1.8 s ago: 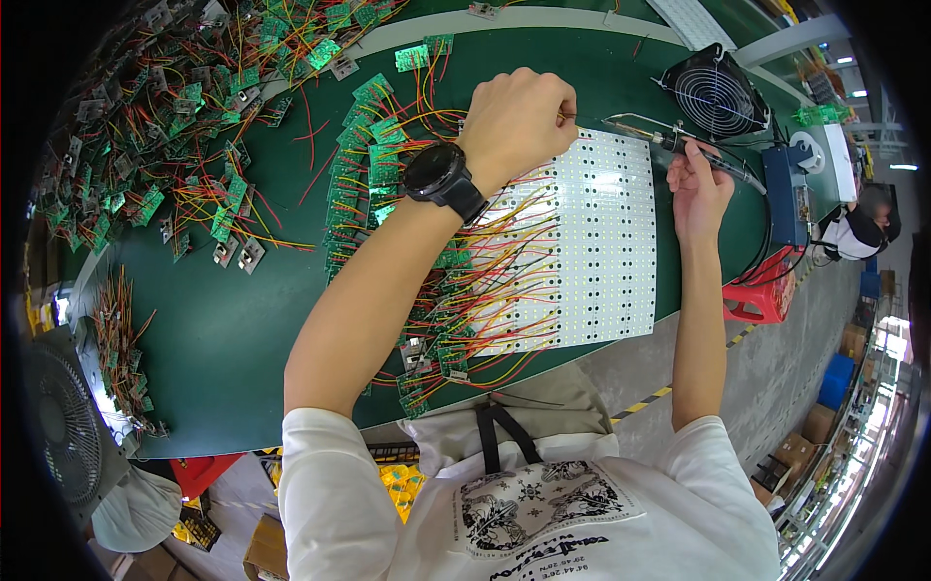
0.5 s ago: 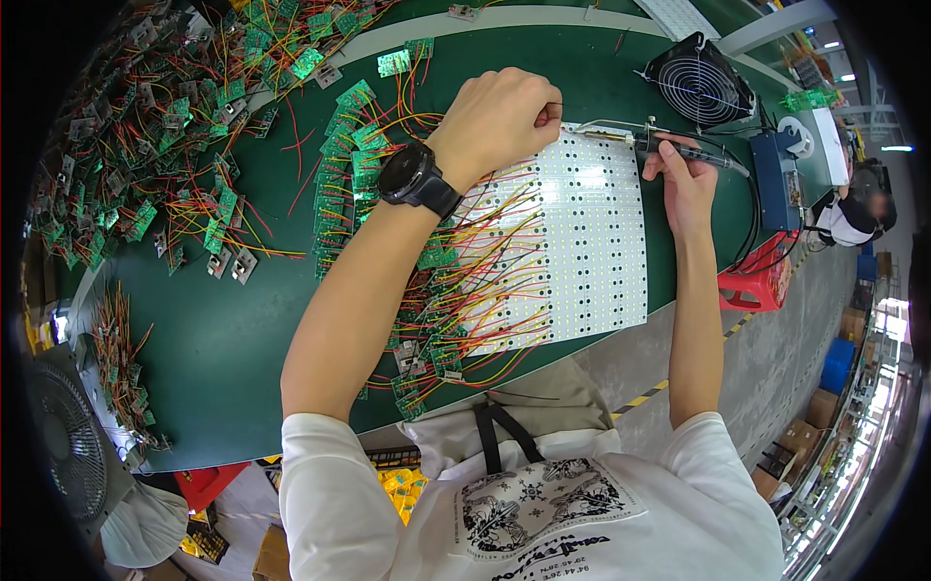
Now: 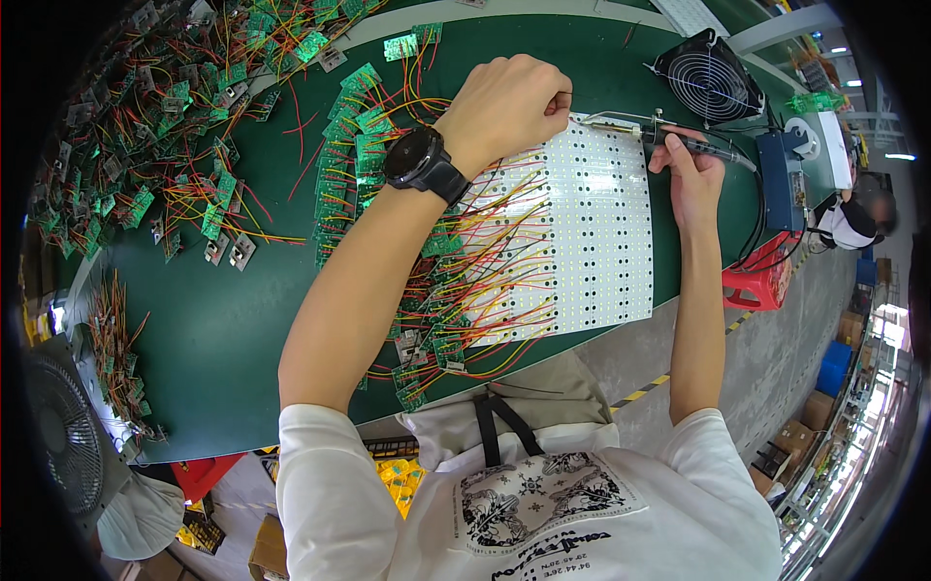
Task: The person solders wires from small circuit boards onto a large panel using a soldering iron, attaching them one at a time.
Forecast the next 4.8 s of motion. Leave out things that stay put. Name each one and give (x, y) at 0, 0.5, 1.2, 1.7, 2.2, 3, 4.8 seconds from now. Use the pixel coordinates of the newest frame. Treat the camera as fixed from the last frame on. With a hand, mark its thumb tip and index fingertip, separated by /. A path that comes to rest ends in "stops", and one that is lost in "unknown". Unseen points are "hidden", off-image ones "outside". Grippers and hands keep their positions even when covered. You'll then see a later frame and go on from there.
small green circuit board with wires: hidden hidden hidden hidden (278, 299) (294, 257) hidden
left hand: (555, 111)/(549, 104) (560, 110)/(554, 103) (550, 30)/outside (235, 185)/(221, 163) (283, 315)/(281, 302) (294, 255)/(295, 225) (551, 126)/(539, 118)

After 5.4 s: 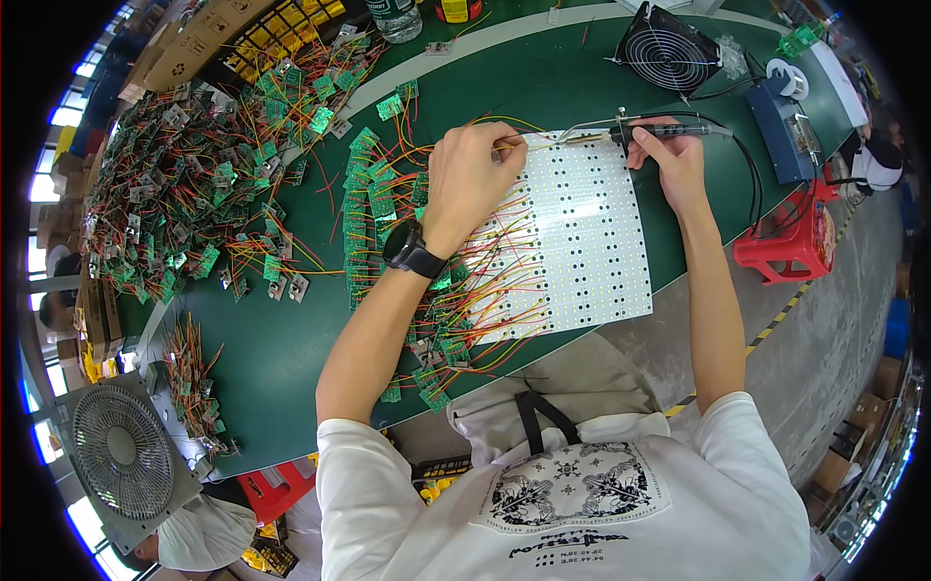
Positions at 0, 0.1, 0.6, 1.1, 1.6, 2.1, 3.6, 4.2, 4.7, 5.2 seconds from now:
small green circuit board with wires: hidden hidden hidden hidden hidden hidden hidden hidden (329, 245) (370, 254)
left hand: (522, 148)/(511, 145) (522, 149)/(511, 144) (523, 145)/(518, 130) (525, 192)/(522, 183) (518, 155)/(514, 147) (518, 155)/(512, 149) (275, 190)/(268, 186) (242, 208)/(238, 203) (313, 246)/(319, 234) (360, 239)/(367, 236)

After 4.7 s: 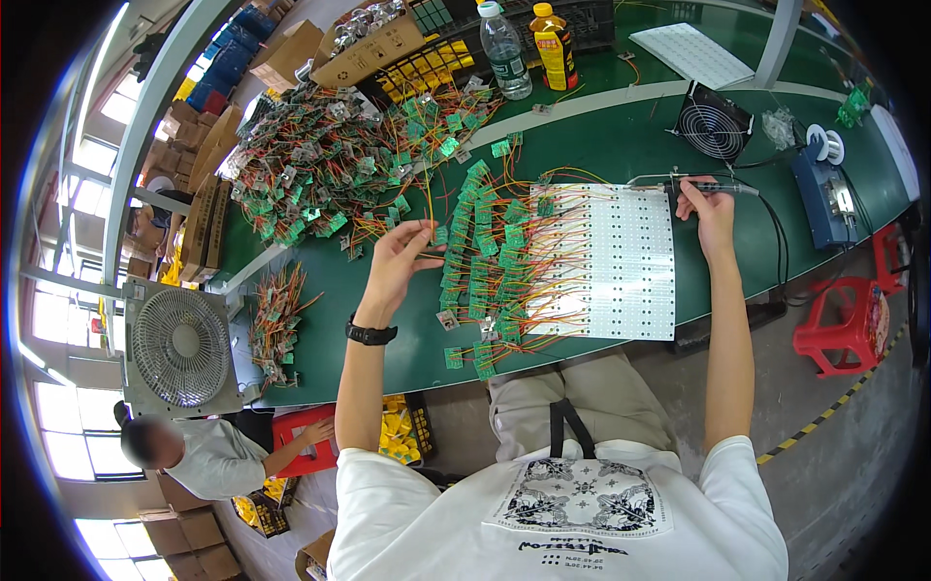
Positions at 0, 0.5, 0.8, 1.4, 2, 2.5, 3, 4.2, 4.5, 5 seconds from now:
small green circuit board with wires: (439, 235) (468, 248) hidden hidden hidden hidden hidden hidden hidden hidden
left hand: (428, 231)/(434, 226) (464, 234)/(469, 235) (517, 178)/(524, 174) (609, 185)/(615, 185) (597, 206)/(596, 202) (594, 204)/(594, 201) (594, 205)/(593, 202) (613, 203)/(614, 194) (615, 211)/(617, 203) (600, 212)/(601, 208)
right hand: (684, 184)/(682, 182) (688, 183)/(686, 181) (696, 180)/(694, 178) (697, 188)/(696, 183) (692, 195)/(689, 186) (687, 196)/(685, 188) (687, 196)/(685, 188) (701, 193)/(699, 185) stops

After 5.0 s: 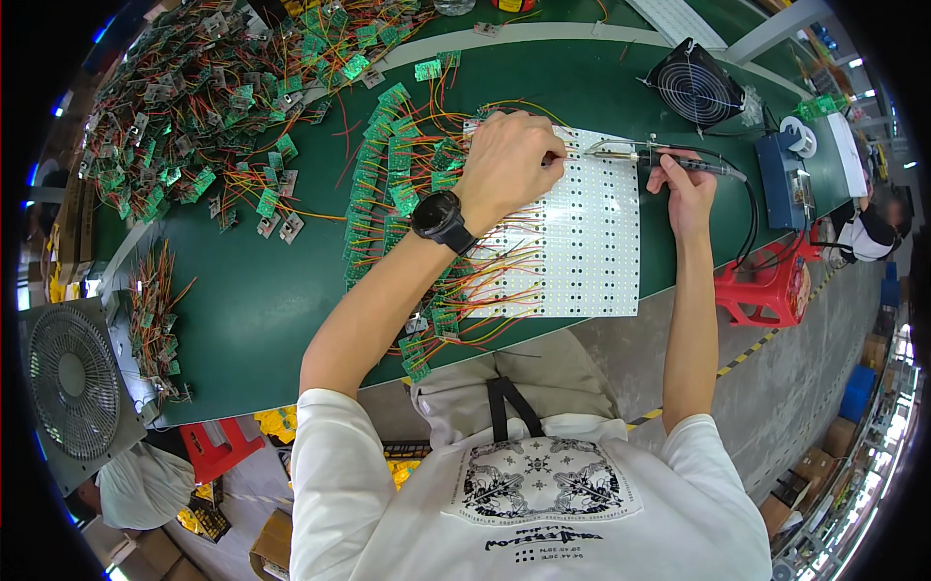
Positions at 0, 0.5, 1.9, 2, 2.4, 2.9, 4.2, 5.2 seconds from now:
small green circuit board with wires: hidden hidden hidden hidden hidden (278, 258) (349, 260) hidden
left hand: (556, 161)/(556, 156) (555, 160)/(555, 156) (403, 99)/(403, 83) (323, 122)/(329, 103) (251, 132)/(244, 128) (284, 263)/(276, 255) (345, 237)/(350, 230) (561, 157)/(556, 152)

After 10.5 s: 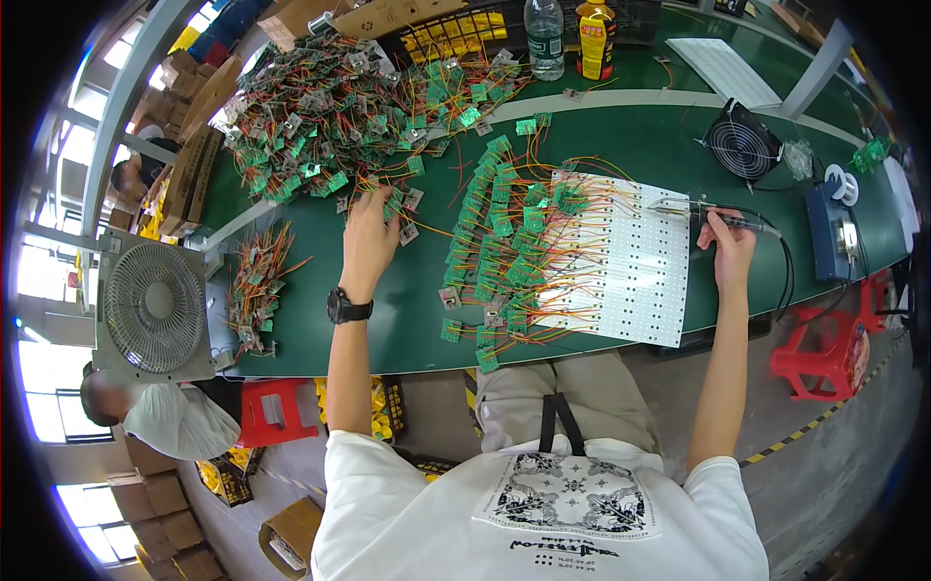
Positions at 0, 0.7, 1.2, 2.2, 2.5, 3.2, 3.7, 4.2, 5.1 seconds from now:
small green circuit board with wires: (390, 215) (354, 244) hidden hidden hidden hidden hidden hidden hidden
left hand: (392, 212)/(392, 189) (365, 240)/(360, 239) (463, 183)/(467, 165) (619, 230)/(619, 224) (618, 229)/(616, 223) (617, 227)/(613, 223) (616, 228)/(614, 222) (619, 227)/(617, 222) (635, 227)/(630, 227)

